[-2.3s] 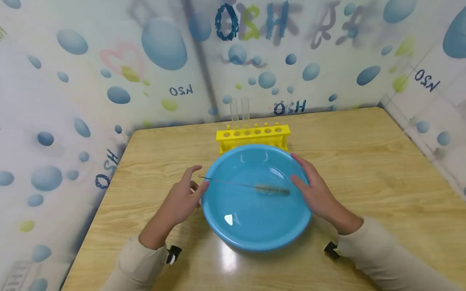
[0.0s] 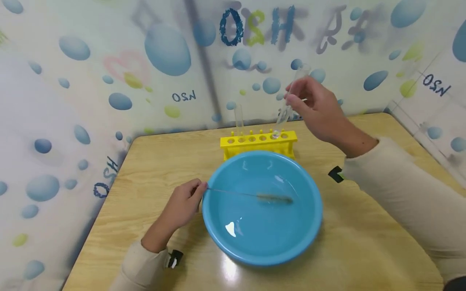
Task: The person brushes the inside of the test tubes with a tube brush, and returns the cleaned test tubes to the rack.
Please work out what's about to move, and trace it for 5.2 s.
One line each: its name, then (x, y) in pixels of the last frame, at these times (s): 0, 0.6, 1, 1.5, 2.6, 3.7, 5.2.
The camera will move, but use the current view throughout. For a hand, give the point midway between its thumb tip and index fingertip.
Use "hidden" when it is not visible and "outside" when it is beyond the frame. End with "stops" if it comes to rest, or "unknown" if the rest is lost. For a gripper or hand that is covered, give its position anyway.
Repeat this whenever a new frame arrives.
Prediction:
wire test tube brush: (252, 196) (239, 192) (232, 190) (215, 185) (210, 171) (214, 172) (240, 177)
clear glass test tube: (290, 101) (300, 170) (301, 178) (302, 180) stops
left hand: (202, 190) (188, 187) (182, 179) (157, 169) (149, 165) (145, 171) (183, 181)
right hand: (283, 97) (274, 171) (276, 181) (276, 183) (276, 183) (278, 180) (276, 183)

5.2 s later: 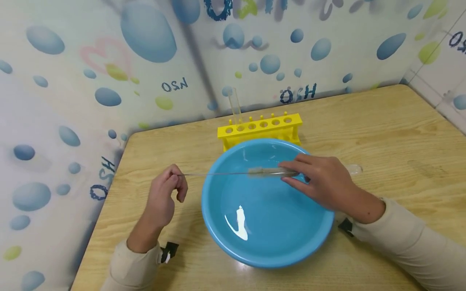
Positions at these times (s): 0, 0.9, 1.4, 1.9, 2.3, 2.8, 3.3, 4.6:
wire test tube brush: (237, 173) (269, 180) (281, 183) (281, 182) (281, 178) (279, 180) stops
clear glass test tube: (312, 171) (309, 174) (301, 179) stops
left hand: (174, 181) (207, 194) (218, 195) (222, 196) (221, 190) (216, 194) (217, 193) (221, 197)
right hand: (279, 176) (276, 182) (266, 187) (263, 188) (264, 183) stops

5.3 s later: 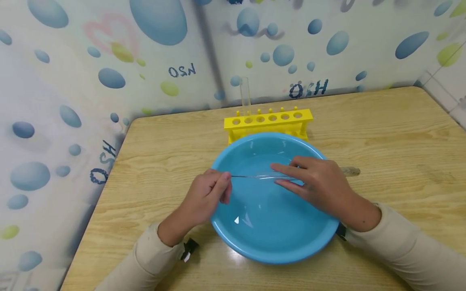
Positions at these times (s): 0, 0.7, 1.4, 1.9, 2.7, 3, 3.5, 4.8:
wire test tube brush: (290, 176) (290, 174) (290, 177) (287, 184) (275, 187) (262, 188) (246, 188) (242, 183)
clear glass test tube: (308, 175) (308, 173) (308, 175) (303, 180) (302, 183) (303, 181) (304, 180) (308, 177)
left hand: (225, 187) (232, 181) (233, 190) (225, 196) (215, 199) (201, 200) (183, 200) (174, 192)
right hand: (272, 178) (272, 177) (269, 179) (269, 184) (267, 187) (268, 186) (269, 185) (270, 182)

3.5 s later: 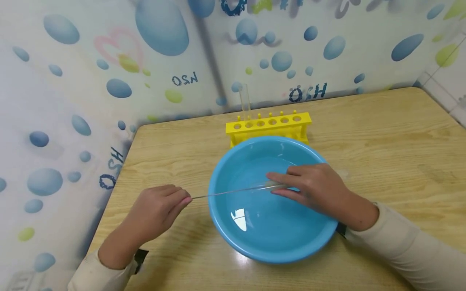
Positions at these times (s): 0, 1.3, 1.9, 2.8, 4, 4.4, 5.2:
wire test tube brush: (246, 190) (242, 185) (241, 184) (249, 184) (288, 179) stops
left hand: (186, 202) (178, 194) (179, 190) (188, 194) (224, 189) (226, 184) (230, 185)

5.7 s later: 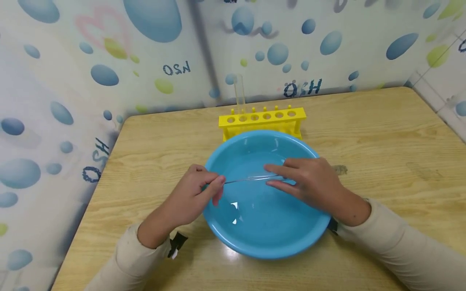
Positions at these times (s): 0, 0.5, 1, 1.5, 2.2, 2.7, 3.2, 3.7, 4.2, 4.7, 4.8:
wire test tube brush: (281, 176) (281, 174) (281, 174) (282, 174) (283, 176) (279, 177) (270, 178) (245, 181) (235, 181) (237, 179) (238, 178)
left hand: (217, 189) (218, 187) (221, 182) (222, 184) (221, 191) (224, 188) (212, 190) (184, 192) (177, 191) (182, 190) (183, 189)

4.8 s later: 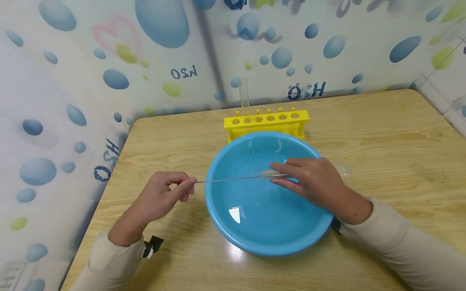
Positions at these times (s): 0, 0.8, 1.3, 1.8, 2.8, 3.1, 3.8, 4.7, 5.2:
wire test tube brush: (242, 178) (247, 180) (267, 179) (282, 176) (283, 174) (284, 175) (284, 175) (285, 174) (283, 177)
left hand: (189, 187) (195, 188) (215, 189) (227, 187) (226, 185) (226, 183) (226, 189) (227, 185) (225, 195)

